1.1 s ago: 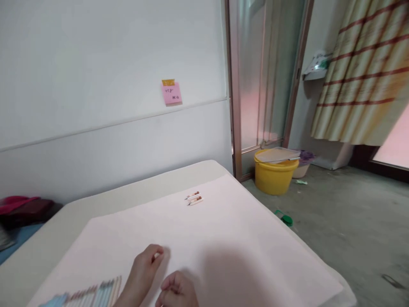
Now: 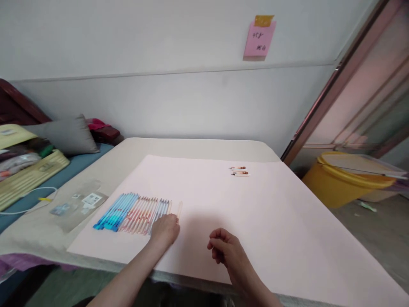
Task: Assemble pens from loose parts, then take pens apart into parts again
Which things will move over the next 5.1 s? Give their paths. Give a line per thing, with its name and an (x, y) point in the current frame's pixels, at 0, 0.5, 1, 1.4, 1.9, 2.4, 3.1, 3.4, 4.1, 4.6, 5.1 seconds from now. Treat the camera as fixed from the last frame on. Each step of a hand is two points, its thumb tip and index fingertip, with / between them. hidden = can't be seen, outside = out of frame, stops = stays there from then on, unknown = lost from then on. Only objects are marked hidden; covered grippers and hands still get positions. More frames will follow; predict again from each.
peach pen with brown end: (178, 213) (208, 229) (202, 239) (199, 234) (203, 230) (202, 234) (195, 223) (201, 232) (204, 230) (204, 232) (203, 238)
left hand: (177, 227)/(177, 230) (209, 240)/(210, 251) (197, 218)/(199, 220) (198, 220)/(199, 223) (201, 223)/(203, 218) (199, 221)/(198, 224) (185, 211)/(182, 213) (194, 218)/(193, 219) (200, 223)/(202, 224) (202, 228)/(202, 227) (202, 231)/(202, 233)
right hand: (212, 241)/(212, 238) (206, 234)/(202, 240) (207, 237)/(200, 248) (203, 237)/(201, 252) (206, 234)/(205, 249) (204, 237)/(204, 250) (209, 236)/(205, 242) (208, 234)/(207, 245) (212, 233)/(216, 245) (207, 237)/(211, 248) (217, 225)/(214, 232)

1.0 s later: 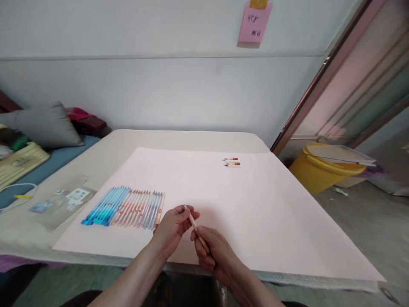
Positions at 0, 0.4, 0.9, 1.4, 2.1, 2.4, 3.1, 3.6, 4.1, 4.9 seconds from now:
peach pen with brown end: (196, 228) (192, 223) (196, 220) (195, 223) (188, 214) (194, 222) (198, 219) (197, 221) (196, 227) (206, 240)
left hand: (190, 208)/(192, 210) (191, 210)/(192, 213) (194, 213)/(196, 208) (192, 211)/(191, 214) (177, 202)/(175, 204) (187, 209)/(186, 209) (193, 213)/(195, 214) (195, 218)/(195, 216) (195, 221)/(195, 222) (209, 233)/(210, 233)
right hand: (200, 226)/(193, 237) (196, 226)/(195, 240) (199, 223)/(198, 237) (197, 226)/(197, 238) (202, 225)/(198, 230) (201, 223)/(201, 233) (205, 221)/(208, 233) (201, 225)/(204, 236) (210, 214)/(207, 221) (203, 220)/(196, 222)

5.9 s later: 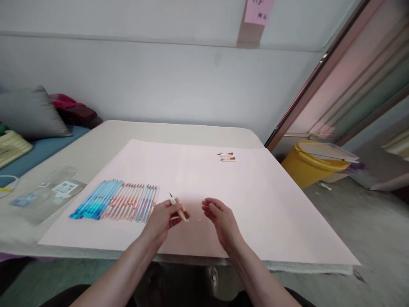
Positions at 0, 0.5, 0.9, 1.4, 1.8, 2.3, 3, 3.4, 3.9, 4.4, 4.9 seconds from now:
peach pen with brown end: (180, 210) (183, 217) (192, 231) (195, 236) (195, 236) (184, 217) (188, 213) (191, 211) (192, 209) (192, 209) (190, 205)
left hand: (183, 204)/(183, 208) (186, 211)/(185, 213) (197, 225)/(197, 227) (199, 236)/(202, 232) (199, 236)/(200, 232) (187, 210)/(188, 212) (188, 205)/(185, 207) (188, 204)/(185, 206) (188, 205)/(185, 206) (188, 205)/(184, 205) (184, 202)/(181, 202)
right hand: (209, 203)/(206, 201) (202, 221)/(198, 222) (199, 214)/(199, 213) (198, 220)/(197, 218) (199, 215)/(197, 221) (190, 220)/(186, 214) (194, 219)/(190, 212) (204, 207)/(201, 207) (207, 208)/(204, 204) (204, 216)/(202, 204) (204, 210)/(206, 205)

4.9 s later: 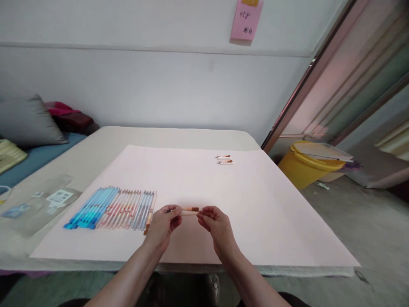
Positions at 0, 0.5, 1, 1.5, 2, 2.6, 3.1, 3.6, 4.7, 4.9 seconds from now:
peach pen with brown end: (187, 211) (186, 210) (188, 212) (187, 211) (188, 212) (191, 214) (191, 215) (192, 214) (218, 180) (225, 175)
left hand: (181, 207)/(178, 207) (181, 207)/(178, 208) (184, 209)/(181, 210) (183, 208)/(180, 209) (184, 208)/(181, 209) (186, 210)/(185, 211) (177, 202)/(184, 210) (187, 210)/(186, 212) (214, 177)/(213, 177) (217, 169)/(218, 170)
right hand: (201, 215)/(204, 210) (206, 209)/(208, 205) (204, 213)/(208, 204) (209, 206)/(208, 210) (201, 209)/(201, 207) (199, 212)/(200, 210) (199, 213)/(200, 210) (199, 212)/(200, 210) (231, 199)/(227, 196) (233, 199)/(229, 196)

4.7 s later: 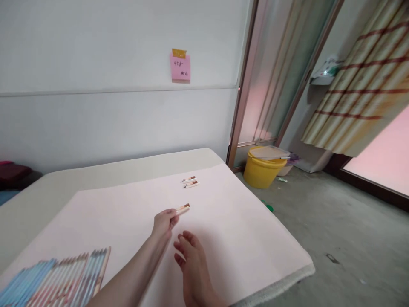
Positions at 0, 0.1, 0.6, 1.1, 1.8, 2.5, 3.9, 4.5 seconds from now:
peach pen with brown end: (181, 211) (190, 202) (195, 189) (194, 190) stops
peach pen with brown end: (102, 271) (102, 271) (102, 271) (102, 271) (102, 271) (102, 271) (135, 269) (136, 279)
left hand: (176, 209)/(175, 209) (181, 197)/(182, 197) (190, 184)/(189, 184) unknown
right hand: (185, 237)/(184, 232) (187, 235)/(186, 231) (187, 235)/(188, 232) (185, 236)/(186, 234) (184, 237)/(184, 234) (169, 261)/(170, 255) (148, 288)/(150, 283) (137, 292)/outside

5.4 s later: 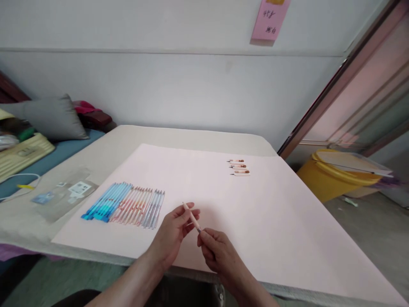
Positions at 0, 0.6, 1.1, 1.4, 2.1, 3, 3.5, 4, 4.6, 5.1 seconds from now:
peach pen with brown end: (196, 224) (196, 225) (198, 226) (197, 226) (188, 215) (194, 227) (196, 228) (202, 226) (204, 220) (196, 229)
left hand: (191, 210)/(196, 209) (190, 210)/(193, 211) (193, 214)/(195, 211) (195, 216)/(195, 214) (181, 204)/(179, 207) (194, 218)/(192, 221) (190, 214)/(189, 218) (182, 209)/(183, 214) (193, 217)/(193, 222) (199, 225)/(198, 228)
right hand: (200, 230)/(200, 244) (202, 229)/(198, 241) (200, 233)/(207, 248) (200, 232)/(207, 247) (200, 232)/(207, 246) (213, 218)/(207, 224) (205, 236)/(209, 234) (215, 234)/(217, 229) (214, 229)/(216, 227) (204, 236)/(204, 236)

